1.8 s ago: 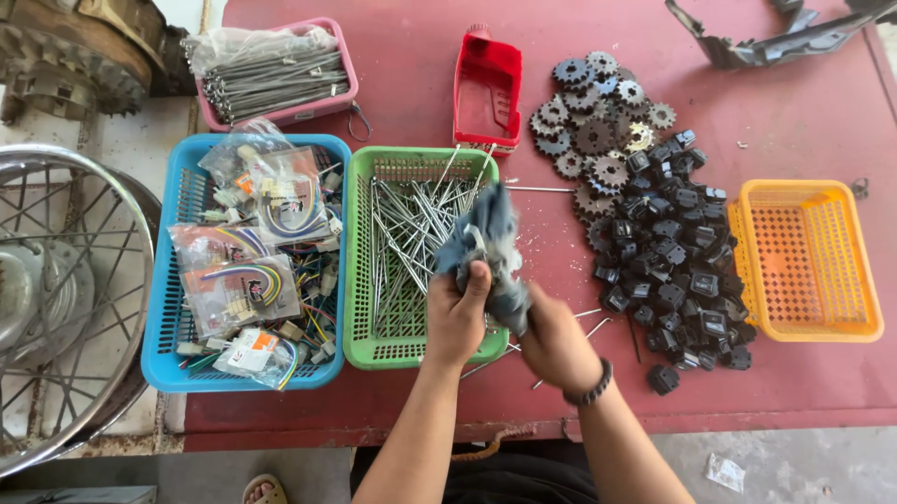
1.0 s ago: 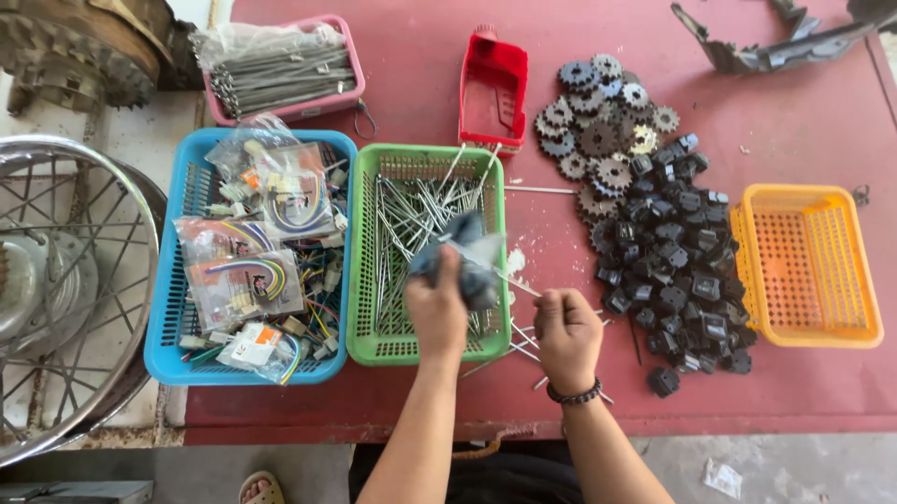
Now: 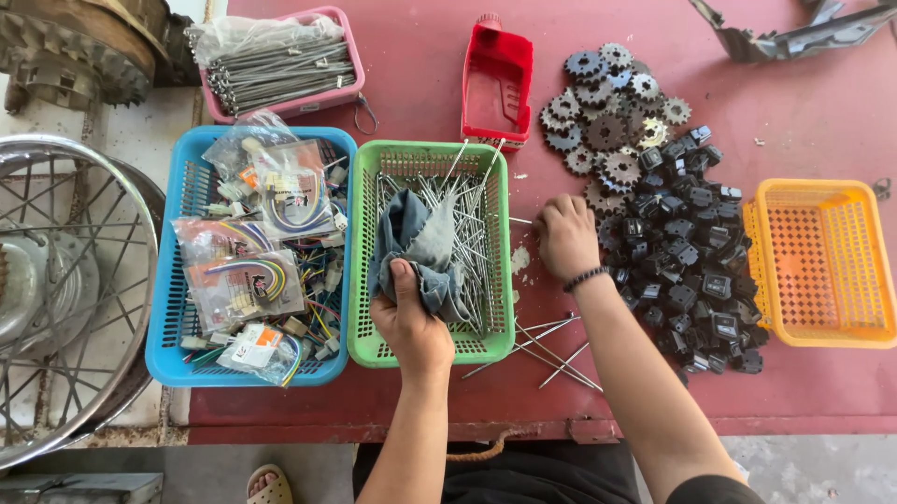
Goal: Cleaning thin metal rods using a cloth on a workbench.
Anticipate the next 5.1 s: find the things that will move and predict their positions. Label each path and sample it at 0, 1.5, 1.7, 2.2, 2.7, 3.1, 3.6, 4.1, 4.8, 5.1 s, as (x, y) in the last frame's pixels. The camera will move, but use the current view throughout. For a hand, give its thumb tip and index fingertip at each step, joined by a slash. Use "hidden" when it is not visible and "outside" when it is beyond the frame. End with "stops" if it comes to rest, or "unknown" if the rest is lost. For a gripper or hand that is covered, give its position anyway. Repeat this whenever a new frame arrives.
blue-grey cloth: (419, 252) (451, 270) (489, 288) (434, 266) (443, 267) (452, 264) (454, 245) (420, 256) (456, 257) (495, 272)
thin metal rod: (535, 223) (480, 311) (478, 277) hidden hidden hidden hidden hidden hidden hidden
thin metal rod: hidden hidden hidden hidden hidden (565, 211) (499, 305) (472, 279) hidden hidden
thin metal rod: hidden hidden hidden hidden hidden (521, 252) (521, 252) (521, 252) (560, 203) (503, 329)
left hand: (398, 260)/(414, 262) (436, 276)/(454, 285) (495, 280)/(499, 297) (414, 266)/(440, 290) (420, 267)/(444, 298) (438, 267)/(463, 289) (428, 251)/(449, 244) (404, 251)/(425, 258) (437, 263)/(473, 285) (472, 261)/(499, 291)
right hand: (535, 221)/(542, 222) (524, 320)/(523, 324) (545, 287)/(528, 308) (512, 269)/(514, 262) (520, 273)/(529, 278) (576, 262)/(569, 258) (549, 349)/(539, 345) (548, 306)/(541, 307) (558, 257)/(550, 262) (529, 337)/(521, 346)

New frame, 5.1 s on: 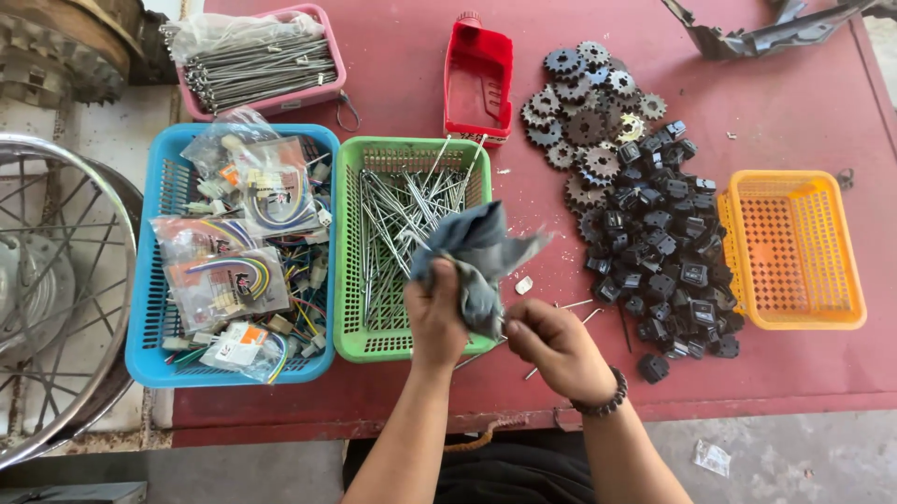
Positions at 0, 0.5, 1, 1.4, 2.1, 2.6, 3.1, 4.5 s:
blue-grey cloth: (474, 262) (463, 267) (503, 280) (406, 249) (448, 252) (429, 254) (462, 259) (491, 265)
thin metal rod: (484, 319) (442, 268) (468, 227) (461, 207) hidden hidden hidden hidden
thin metal rod: (517, 332) (517, 332) (517, 332) (517, 332) (523, 335) (457, 284) (419, 241) hidden
thin metal rod: (525, 349) (525, 349) (525, 349) (525, 349) hidden hidden hidden (528, 268)
left hand: (451, 252)/(478, 281) (456, 251)/(477, 271) (497, 271)/(500, 302) (448, 253)/(463, 283) (425, 253)/(456, 280) (411, 241)/(430, 241) (455, 247)/(468, 254) (492, 259)/(505, 266)
right hand: (510, 327)/(502, 336) (518, 320)/(529, 310) (511, 314)/(500, 328) (505, 300)/(497, 307) (530, 320)/(535, 322) (513, 318)/(499, 318) (525, 308)/(519, 309) (543, 274)/(538, 270)

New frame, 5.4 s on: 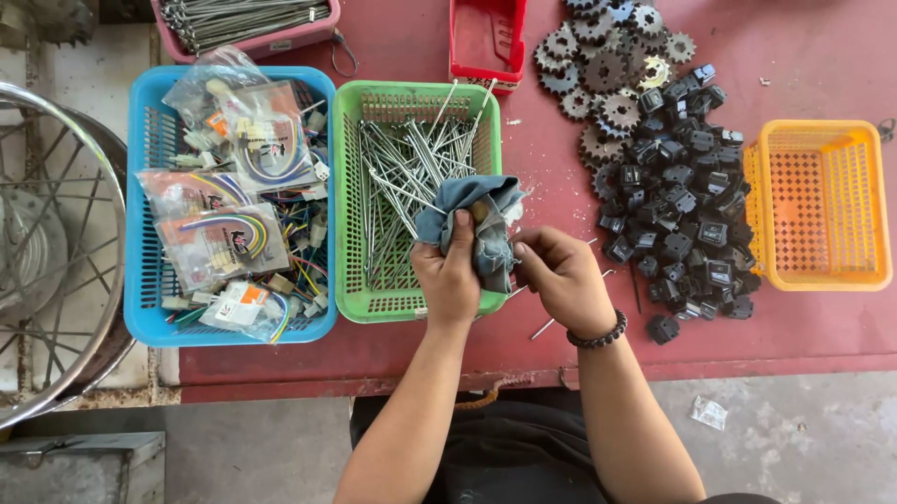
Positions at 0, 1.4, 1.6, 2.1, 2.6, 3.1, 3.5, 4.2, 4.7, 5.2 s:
blue-grey cloth: (476, 224) (463, 216) (468, 217) (443, 201) (432, 200) (432, 203) (504, 239) (434, 195) (554, 257) (483, 189)
thin metal rod: hidden (550, 259) (551, 254) (476, 229) (461, 232) (463, 246) hidden hidden hidden hidden
thin metal rod: (512, 294) (512, 294) (512, 294) (512, 294) (512, 294) (512, 294) (515, 283) (520, 272) (509, 266) (492, 258)
left hand: (470, 213)/(480, 213) (439, 197)/(463, 227) (444, 202)/(469, 229) (418, 194)/(451, 207) (393, 196)/(421, 209) (390, 198)/(423, 210) (514, 221)/(516, 234) (419, 188)/(434, 193) (574, 271)/(573, 258) (480, 184)/(470, 164)
right hand: (519, 250)/(509, 250) (550, 262)/(547, 256) (553, 254)/(553, 249) (536, 266)/(526, 274) (532, 273)/(526, 276) (499, 281)/(495, 283) (499, 277)/(512, 301) (533, 271)/(535, 266) (587, 233)/(580, 233) (511, 267)/(509, 287)

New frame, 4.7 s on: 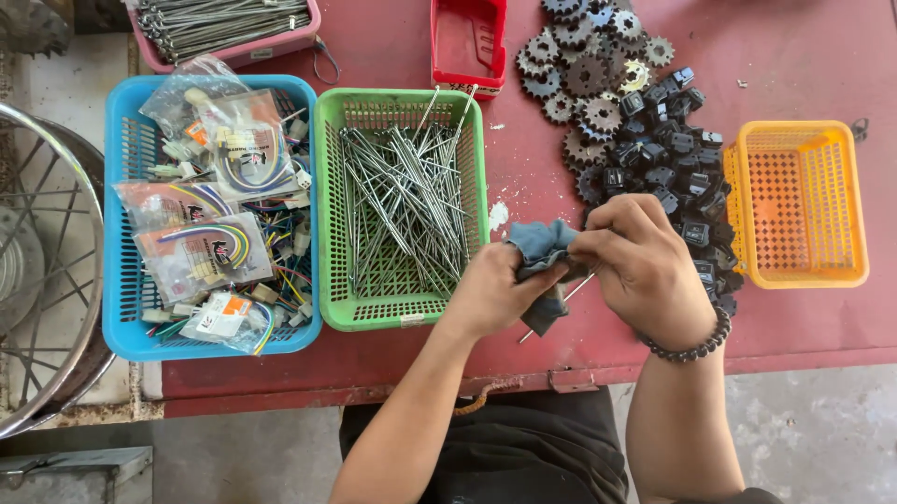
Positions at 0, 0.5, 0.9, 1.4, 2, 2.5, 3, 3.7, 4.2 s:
blue-grey cloth: (541, 266) (467, 200) (498, 245) (443, 224) (495, 236) (515, 246) (481, 250) (400, 225) (371, 235)
thin metal rod: (497, 275) (480, 268) (459, 169) hidden hidden hidden hidden hidden hidden
thin metal rod: (565, 298) (561, 301) (559, 303) (556, 304) (563, 292) (534, 290) (469, 248) (466, 260) (431, 251)
left hand: (560, 280)/(559, 267) (465, 196)/(454, 176) (510, 230)/(512, 227) (431, 221)/(432, 226) (504, 227)/(495, 230) (526, 229)/(519, 272) (492, 238)/(495, 227) (375, 225)/(409, 225) (337, 234)/(368, 246)
right hand: (572, 243)/(565, 242) (498, 277)/(497, 297) (508, 250)/(507, 261) (568, 285)/(588, 306) (561, 274)/(569, 277) (545, 261)/(549, 258) (526, 270)/(515, 282) (517, 281)/(507, 296) (469, 278)/(478, 234)

